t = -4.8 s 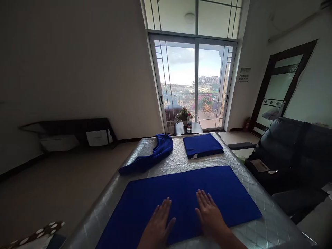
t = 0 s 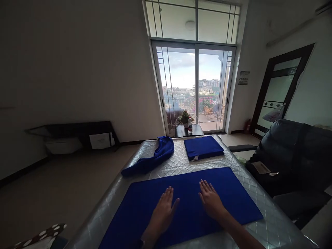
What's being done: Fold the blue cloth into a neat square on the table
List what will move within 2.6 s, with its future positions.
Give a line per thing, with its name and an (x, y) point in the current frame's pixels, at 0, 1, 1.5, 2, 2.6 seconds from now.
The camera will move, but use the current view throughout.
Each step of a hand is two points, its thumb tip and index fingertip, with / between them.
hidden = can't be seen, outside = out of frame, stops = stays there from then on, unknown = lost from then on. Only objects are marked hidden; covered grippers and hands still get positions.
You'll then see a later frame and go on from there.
right hand: (200, 194)/(198, 183) (230, 188)/(229, 179) (236, 187)/(235, 179) (201, 182)/(200, 173) (187, 180)/(186, 172)

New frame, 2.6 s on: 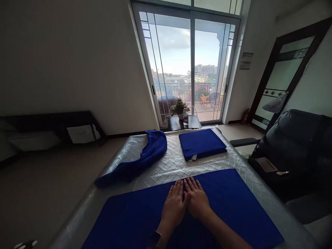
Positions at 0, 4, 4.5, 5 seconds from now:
right hand: (184, 193)/(182, 180) (229, 179)/(228, 170) stops

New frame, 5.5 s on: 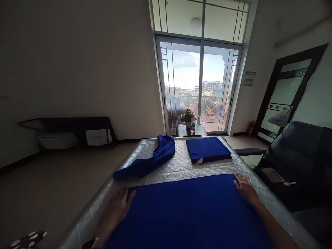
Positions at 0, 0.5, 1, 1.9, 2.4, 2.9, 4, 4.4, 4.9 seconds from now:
large blue cloth: (184, 214) (184, 214) (184, 214) (184, 214) (184, 214) (184, 214) (184, 214) (183, 205) (183, 198)
right hand: (235, 181)/(234, 173) (235, 181)/(234, 173) (236, 181)/(235, 174) (190, 190)/(187, 178) (191, 189)/(191, 178) (234, 179)/(234, 172) (231, 175)/(229, 171) (229, 172)/(228, 173) (226, 166)/(225, 166)

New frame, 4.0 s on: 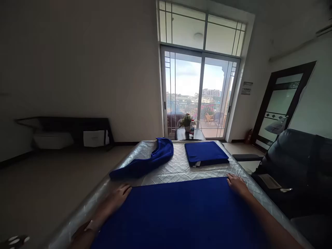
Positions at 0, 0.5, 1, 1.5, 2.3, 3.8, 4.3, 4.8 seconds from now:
large blue cloth: (179, 216) (179, 208) (179, 200) (180, 201) (183, 205) stops
left hand: (130, 188)/(132, 186) (130, 184)/(130, 186) (131, 176)/(132, 178) (178, 179)/(180, 175) (137, 184)/(138, 178) (176, 185)/(181, 179) (137, 181)/(138, 176) (135, 182)/(135, 178)
right hand: (228, 179)/(226, 175) (227, 176)/(225, 177) (224, 170)/(222, 171) (183, 182)/(178, 174) (224, 178)/(225, 171) (190, 182)/(190, 175) unknown

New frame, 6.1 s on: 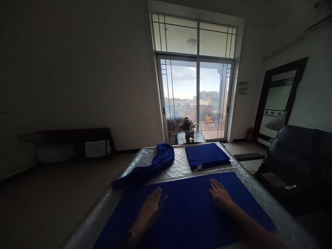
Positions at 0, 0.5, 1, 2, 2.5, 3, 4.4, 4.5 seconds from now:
right hand: (210, 190)/(209, 182) (238, 186)/(235, 180) (230, 190)/(225, 180) (197, 214)/(197, 199) (254, 210)/(248, 198) (224, 200)/(220, 188) (240, 189)/(240, 181) (240, 189)/(240, 181)

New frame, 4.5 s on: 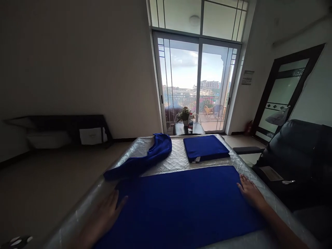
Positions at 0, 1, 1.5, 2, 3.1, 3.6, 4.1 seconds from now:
left hand: (121, 201)/(119, 193) (179, 184)/(183, 177) unknown
right hand: (239, 184)/(240, 176) (186, 182)/(186, 173) (227, 173)/(229, 166) (227, 173)/(228, 166) (185, 181)/(186, 171) (229, 173)/(231, 167) (230, 173)/(230, 166)

